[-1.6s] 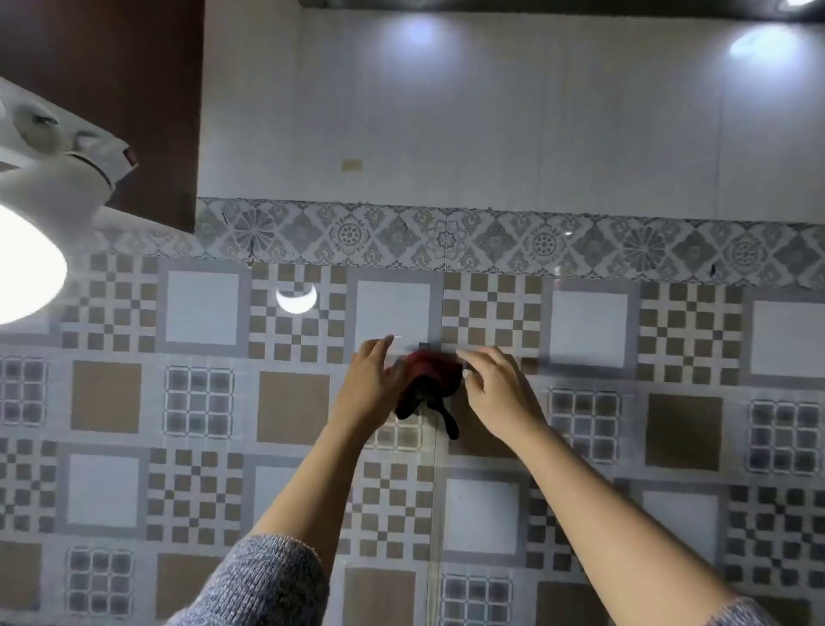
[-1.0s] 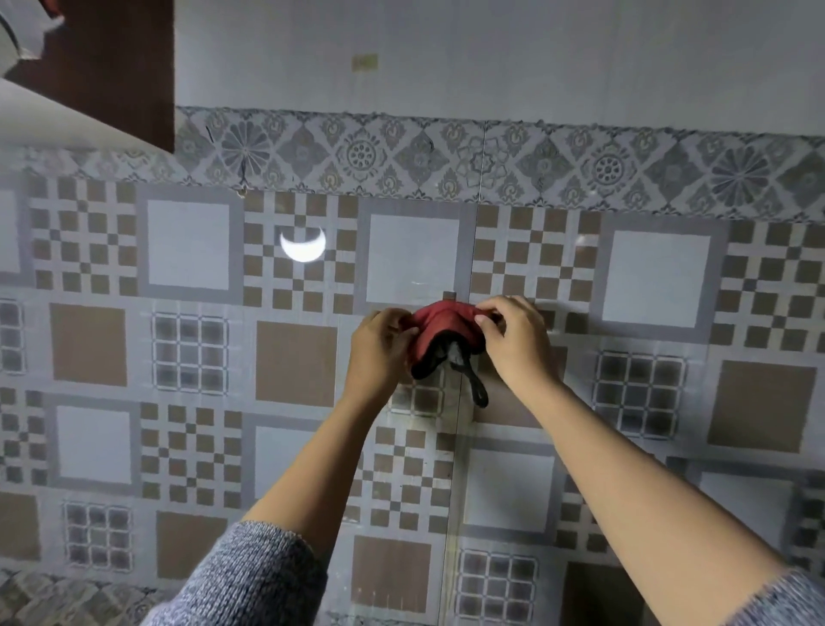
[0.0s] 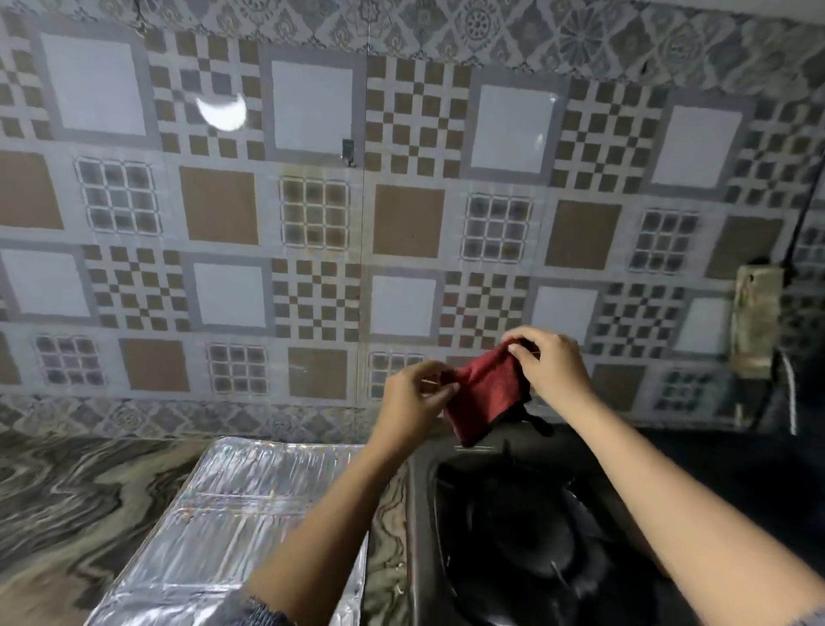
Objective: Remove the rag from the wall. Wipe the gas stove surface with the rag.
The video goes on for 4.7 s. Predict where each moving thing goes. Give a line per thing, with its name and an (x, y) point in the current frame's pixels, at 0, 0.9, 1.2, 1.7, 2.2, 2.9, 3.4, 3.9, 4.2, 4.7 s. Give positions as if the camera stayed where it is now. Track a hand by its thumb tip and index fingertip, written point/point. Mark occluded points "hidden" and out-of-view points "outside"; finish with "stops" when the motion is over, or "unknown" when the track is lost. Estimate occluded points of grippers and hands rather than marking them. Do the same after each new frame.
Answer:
red rag with black trim: (486, 392) (448, 432) (437, 445) (407, 431) (442, 432) (496, 435) (545, 436) (596, 439) (635, 439) (696, 442)
left hand: (457, 389)/(461, 378) (432, 444)/(427, 438) (426, 459)/(410, 439) (420, 468)/(409, 443) (416, 449)/(411, 432) (451, 430)/(427, 417) (503, 426)/(480, 421) (568, 432)/(545, 425) (603, 433)/(577, 423) (649, 437)/(621, 423)
right hand: (513, 344)/(503, 341) (442, 394)/(432, 397) (420, 415)/(434, 395) (393, 420)/(395, 413) (418, 411)/(418, 421) (485, 418)/(477, 417) (537, 420)/(524, 414) (589, 421)/(573, 415) (628, 424)/(611, 416) (686, 429)/(667, 419)

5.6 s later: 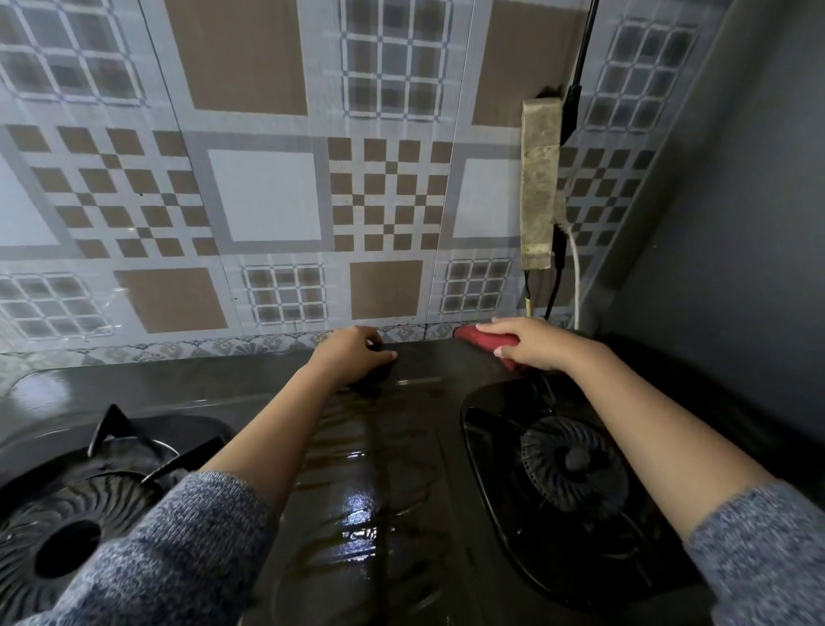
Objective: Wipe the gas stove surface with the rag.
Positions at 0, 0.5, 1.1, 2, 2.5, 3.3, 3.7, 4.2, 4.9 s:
red rag with black trim: (492, 342) (538, 336) (540, 337) (498, 347) (415, 350) (305, 378) (275, 415) (354, 397) (371, 414)
left hand: (395, 353)/(379, 342) (405, 351)/(393, 343) (403, 350)/(390, 342) (324, 356)/(310, 344) (273, 371)/(263, 349) (237, 375)/(231, 357) (237, 375)/(232, 355) (283, 389)/(269, 362) (269, 406)/(267, 370)
right hand: (493, 351)/(474, 321) (568, 355)/(535, 334) (550, 344)/(541, 322) (507, 356)/(493, 334) (425, 356)/(412, 333) (316, 390)/(322, 362) (291, 422)/(276, 396) (372, 405)/(356, 383) (374, 432)/(399, 409)

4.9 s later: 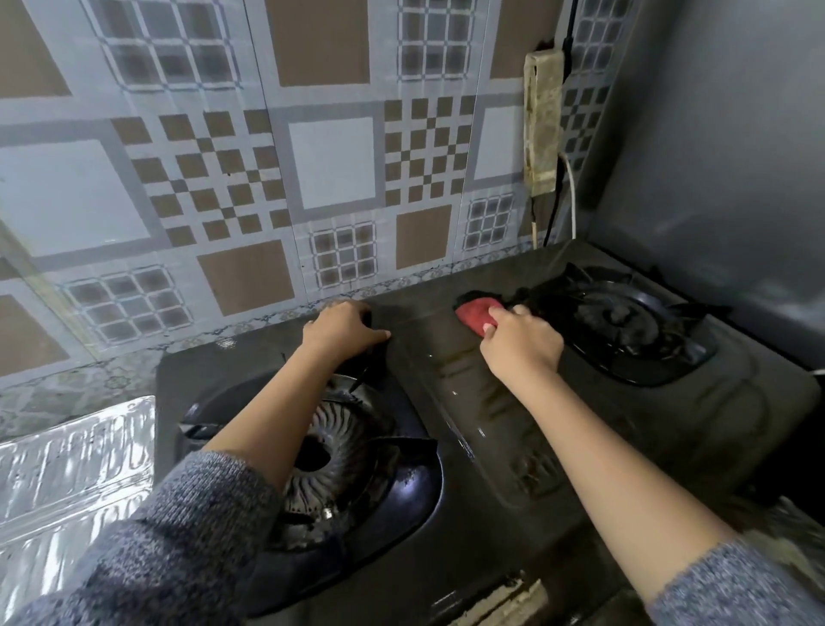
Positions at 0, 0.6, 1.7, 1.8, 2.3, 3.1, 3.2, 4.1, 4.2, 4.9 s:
red rag with black trim: (478, 314) (434, 339) (512, 338) (520, 341) (516, 369) (591, 392) (598, 395) (560, 430) (555, 428) (524, 441)
left hand: (392, 332)/(367, 312) (387, 333)/(363, 308) (461, 349)/(431, 346) (466, 353)/(439, 341) (455, 392)/(446, 347) (466, 393)/(454, 362) (477, 397)/(466, 365) (469, 407)/(456, 364) stops
right hand: (491, 322)/(495, 307) (456, 347)/(438, 325) (532, 343)/(516, 323) (540, 347)/(526, 326) (530, 387)/(530, 359) (613, 410)/(598, 381) (623, 414)/(618, 386) (567, 443)/(581, 410) (559, 435)/(566, 393) (529, 437)/(516, 398)

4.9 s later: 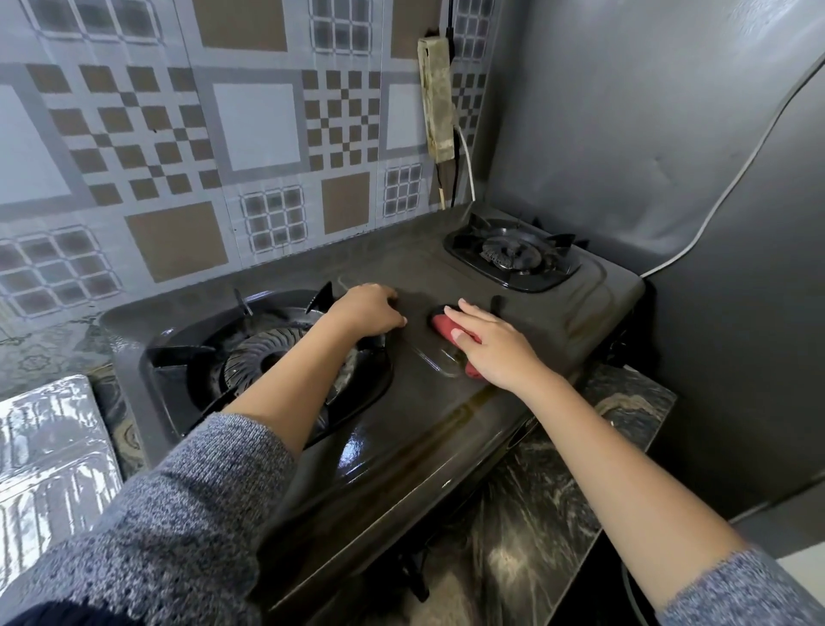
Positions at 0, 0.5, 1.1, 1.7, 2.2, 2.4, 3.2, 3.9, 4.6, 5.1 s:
red rag with black trim: (452, 333) (443, 360) (480, 402) (554, 330) (598, 286) (604, 276) (570, 312) (533, 350) (453, 413) (382, 467)
left hand: (404, 318)/(393, 291) (404, 317)/(393, 290) (417, 323)/(405, 313) (452, 320)/(435, 324) (471, 317)/(448, 306) (472, 318)/(450, 305) (537, 424)/(458, 341) (489, 453)/(368, 394) (390, 557)/outside (371, 573)/outside
right hand: (456, 327)/(443, 304) (442, 361)/(423, 333) (483, 401)/(457, 379) (561, 332)/(540, 317) (606, 290)/(589, 278) (610, 279)/(594, 270) (586, 309)/(575, 299) (534, 339)/(518, 321) (452, 408)/(422, 381) (376, 465)/(344, 432)

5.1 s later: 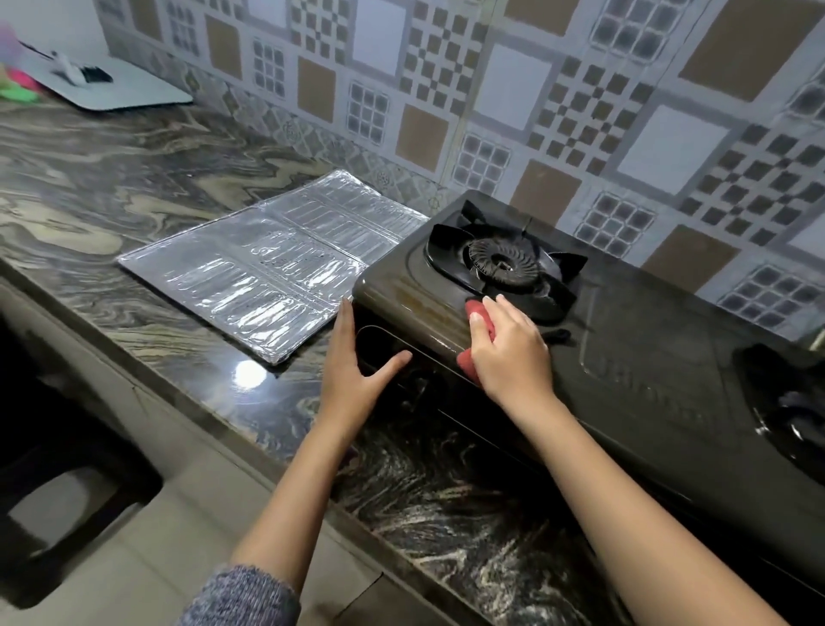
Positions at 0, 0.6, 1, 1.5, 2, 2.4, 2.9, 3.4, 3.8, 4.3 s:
red rag with black trim: (476, 330) (432, 307) (392, 286) (358, 283) (401, 312) (437, 337) (541, 399) (646, 460) (662, 470) (781, 521)
left hand: (412, 351)/(346, 292) (410, 352)/(347, 294) (407, 352)/(346, 297) (407, 354)/(347, 303) (403, 359)/(349, 306) (405, 360)/(352, 306) (405, 362)/(353, 310) (404, 360)/(351, 310) (400, 362)/(350, 309) (390, 363)/(351, 305)
right hand: (475, 313)/(484, 295) (434, 296)/(442, 288) (389, 271)/(398, 268) (347, 283)/(347, 259) (378, 330)/(357, 311) (441, 362)/(423, 334) (546, 415)/(543, 376) (649, 463)/(659, 431) (675, 469)/(687, 441) (805, 517)/outside

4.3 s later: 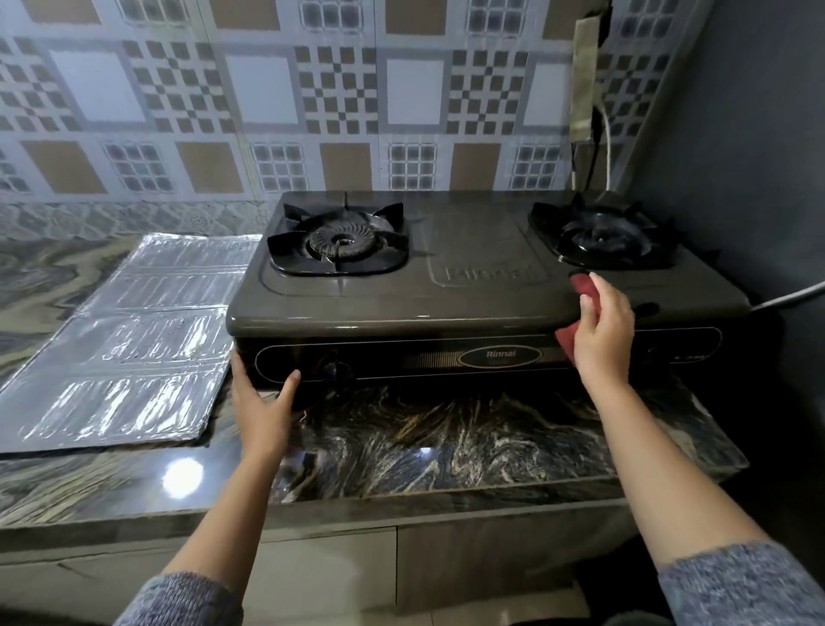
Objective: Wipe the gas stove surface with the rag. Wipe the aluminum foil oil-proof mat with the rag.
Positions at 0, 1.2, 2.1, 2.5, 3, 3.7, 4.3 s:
red rag with black trim: (580, 307) (178, 199) (244, 242) (252, 254) (234, 251) (184, 252) (149, 257)
left hand: (299, 371)/(237, 346) (42, 246)/(35, 232) (110, 296)/(105, 270) stops
right hand: (586, 296)/(590, 276) (173, 183)/(175, 173) (243, 230)/(253, 224) (251, 244)/(263, 240) (235, 241)/(246, 237) (183, 244)/(195, 238) (147, 245)/(154, 239)

